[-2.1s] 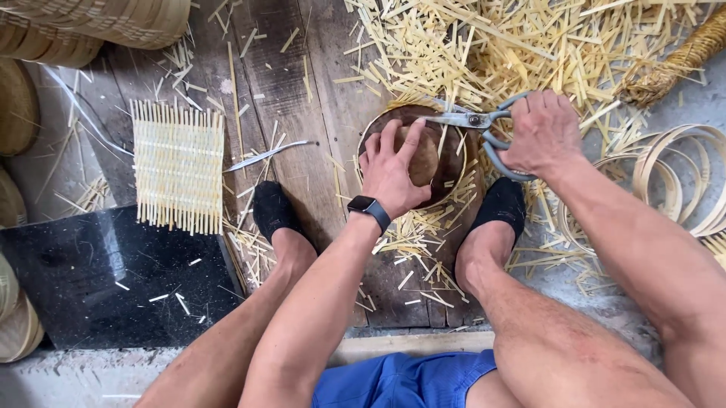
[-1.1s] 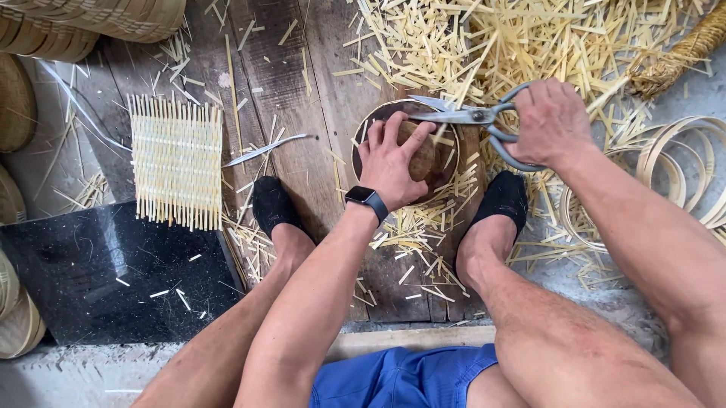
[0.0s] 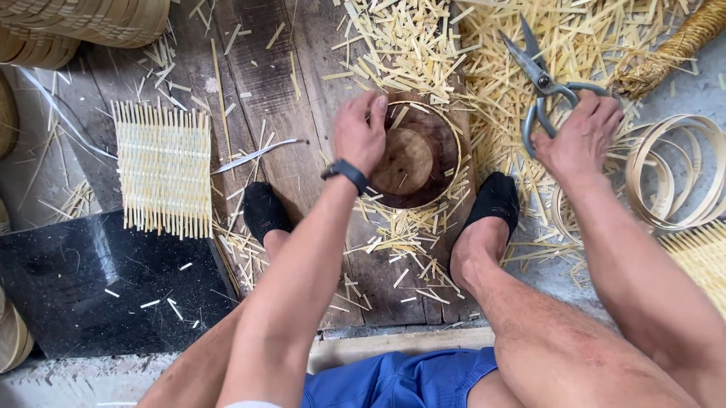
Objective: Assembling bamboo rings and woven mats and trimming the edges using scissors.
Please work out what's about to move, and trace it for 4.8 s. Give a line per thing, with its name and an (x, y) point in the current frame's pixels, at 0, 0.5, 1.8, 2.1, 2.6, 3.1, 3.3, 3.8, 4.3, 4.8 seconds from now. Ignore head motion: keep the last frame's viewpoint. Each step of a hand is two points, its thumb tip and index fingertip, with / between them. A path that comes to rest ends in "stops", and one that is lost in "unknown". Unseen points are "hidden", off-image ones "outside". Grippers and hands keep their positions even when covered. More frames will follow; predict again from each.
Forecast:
round dark wooden mold: (408, 156) (419, 159) (419, 148) (440, 160) (456, 171) (502, 157) (478, 160) (406, 169) (408, 163) hidden
round woven bamboo tray: (408, 155) (419, 159) (419, 148) (423, 152) (354, 169) (301, 31) hidden hidden hidden hidden
square woven bamboo mat: (163, 169) (163, 169) (163, 169) (163, 169) (163, 169) (163, 169) (163, 169) (163, 169) (155, 169) (386, 168)
left hand: (381, 93)/(365, 86) (439, 104)/(422, 101) (392, 190)/(394, 188) (424, 205)/(395, 168) (302, 157)/(321, 162) (281, 95)/(288, 92) (371, 83)/(376, 84) (336, 165)/(324, 149) (193, 189)/(190, 184) (380, 227)/(394, 205)
right hand: (537, 138)/(581, 104) (462, 140)/(467, 142) (454, 184)/(454, 190) (432, 188)/(461, 145) (475, 206)/(458, 162) (516, 191)/(526, 138) (500, 191)/(492, 141) (442, 169)/(437, 175) (461, 169)/(454, 174) (446, 162)/(450, 145)

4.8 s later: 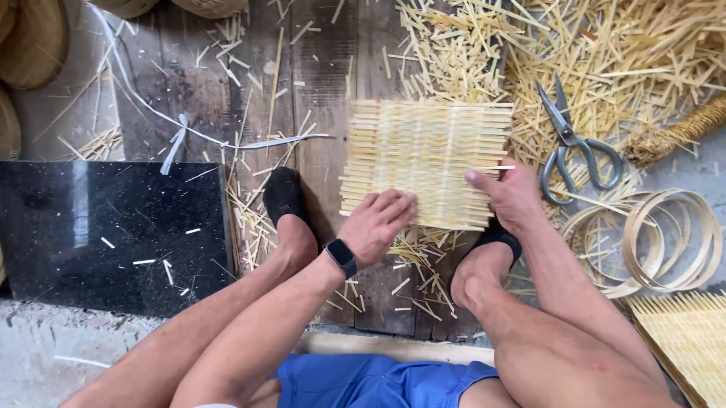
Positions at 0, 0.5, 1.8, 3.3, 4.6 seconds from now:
square woven bamboo mat: (425, 163) (419, 163) (414, 174) stops
thin bamboo ring: hidden hidden (601, 245) (417, 171) (422, 160)
left hand: (393, 223)/(412, 204) (365, 172)/(359, 163) (568, 223)/(595, 168) (336, 116)/(339, 142) (372, 157)/(369, 154)
right hand: (467, 176)/(471, 163) (459, 179)/(469, 167) (680, 220)/(658, 169) (496, 119)/(490, 151) (475, 160)/(483, 154)

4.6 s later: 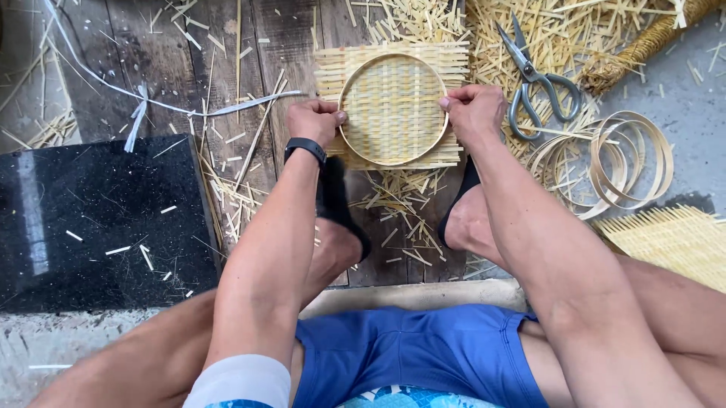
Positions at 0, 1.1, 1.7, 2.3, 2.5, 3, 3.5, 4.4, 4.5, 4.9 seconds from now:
large grey scissors: (531, 78) (531, 78) (531, 78) (531, 78) (531, 78) (531, 78) (531, 78) (523, 101) (507, 102) (466, 92)
square woven bamboo mat: (391, 107) (396, 101) (400, 102) (408, 103) (407, 94) (392, 104) (447, 46) (427, 62) (419, 75) (416, 75)
thin bamboo ring: (392, 109) (398, 110) (401, 114) (403, 117) (400, 111) (392, 125) (424, 63) (406, 89) (402, 100) (400, 97)
left hand: (343, 113)/(339, 111) (389, 55)/(382, 43) (392, 57)/(394, 52) (393, 54)/(393, 57) (388, 51)/(390, 53) (381, 62)/(380, 72) (424, 75)/(412, 53) (428, 112)/(419, 46) (415, 126)/(425, 64) (424, 128)/(399, 62)
right hand: (443, 101)/(450, 95) (392, 162)/(393, 180) (396, 165)/(394, 187) (394, 168)/(399, 179) (402, 146)/(413, 165) (399, 65)/(399, 71) (642, 66)/(641, 62) (499, 112)/(519, 129) (493, 121)/(517, 116) (464, 111)/(495, 99)

